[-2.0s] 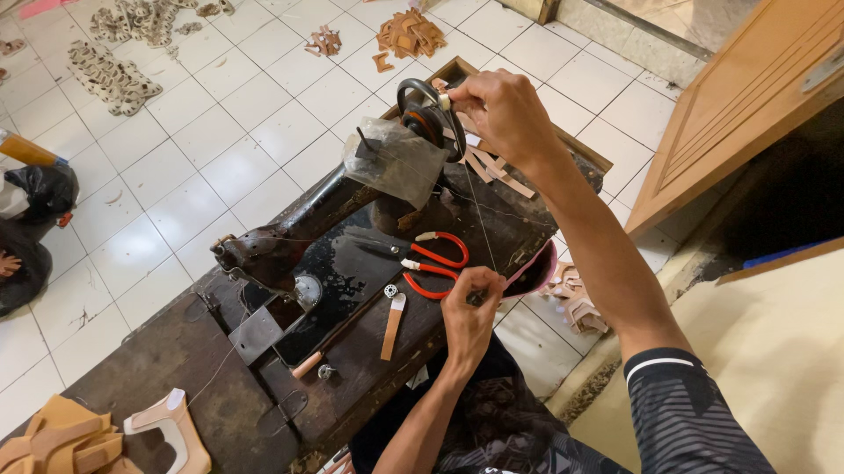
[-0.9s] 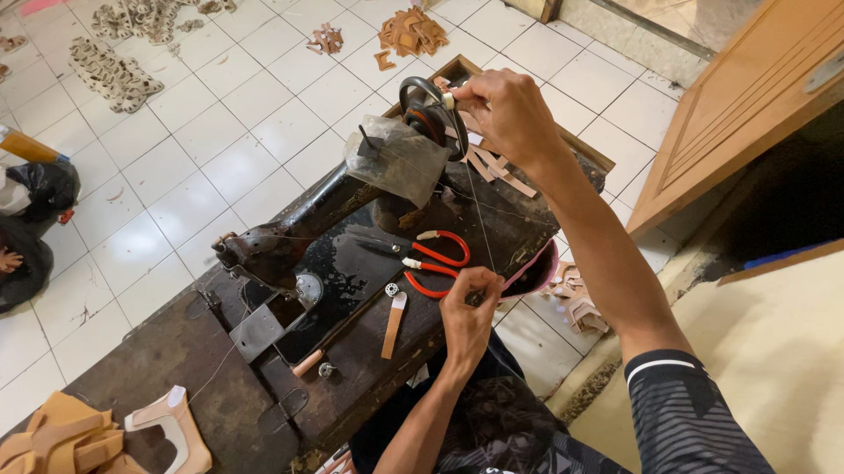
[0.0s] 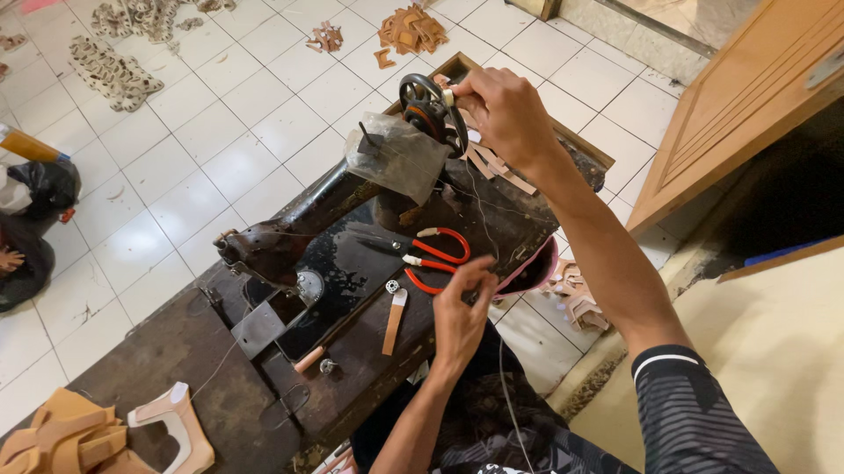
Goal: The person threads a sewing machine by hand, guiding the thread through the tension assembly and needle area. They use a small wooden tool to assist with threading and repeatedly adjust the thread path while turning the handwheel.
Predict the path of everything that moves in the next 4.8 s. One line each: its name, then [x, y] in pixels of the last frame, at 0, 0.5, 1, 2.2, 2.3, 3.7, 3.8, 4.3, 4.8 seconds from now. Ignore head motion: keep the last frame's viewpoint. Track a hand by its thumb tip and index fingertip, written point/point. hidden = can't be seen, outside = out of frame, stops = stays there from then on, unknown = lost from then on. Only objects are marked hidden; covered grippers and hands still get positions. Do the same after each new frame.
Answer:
bobbin full of cream thread: [447, 96] [443, 203] [416, 241] hidden hidden hidden hidden hidden hidden
silver metal bobbin: [392, 286] [392, 286] [392, 286] [392, 286] [392, 286] [417, 292] [417, 293] [442, 289] [454, 281]
thin white thread: [483, 221] [447, 331] [425, 362] [469, 434] [469, 432] [394, 418] [386, 420] [376, 429] [391, 421]
left hand: [494, 281]/[486, 260] [394, 247]/[357, 206] [415, 248]/[416, 225] [524, 285]/[535, 266] [519, 288]/[532, 265] [415, 299]/[415, 278] [415, 302]/[414, 280] [431, 321]/[424, 288] [410, 291]/[405, 280]
right hand: [445, 96]/[450, 89] [461, 204]/[458, 196] [455, 227]/[450, 215] [456, 390]/[468, 405] [463, 385]/[476, 399] [436, 310]/[427, 303] [437, 311]/[430, 304] [438, 305]/[432, 312] [443, 302]/[434, 283]

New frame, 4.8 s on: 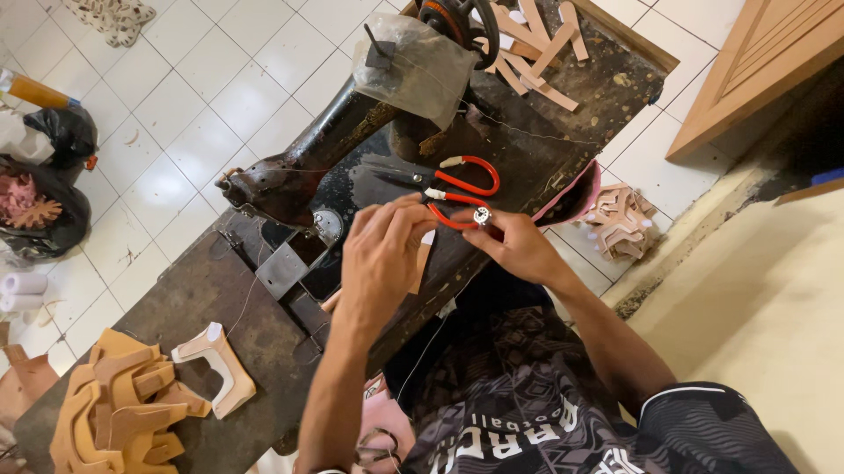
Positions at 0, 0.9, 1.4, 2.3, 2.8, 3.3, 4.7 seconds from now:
silver metal bobbin: [481, 215] [471, 200] [457, 216] [463, 178] [475, 154] [483, 34] [482, 6]
thin white thread: [421, 357] [397, 315] [383, 289] [337, 358] [375, 307] [393, 267] [505, 133]
left hand: [435, 228]/[428, 216] [440, 204]/[442, 192] [459, 203]/[458, 199] [444, 202]/[447, 201] [471, 175]/[459, 150] [489, 56]/[480, 51] [520, 196]/[516, 190]
right hand: [470, 237]/[459, 217] [474, 216]/[471, 177] [469, 225]/[473, 201] [476, 189]/[490, 172] [485, 164]/[500, 150] [494, 31]/[497, 17] [479, 8]/outside

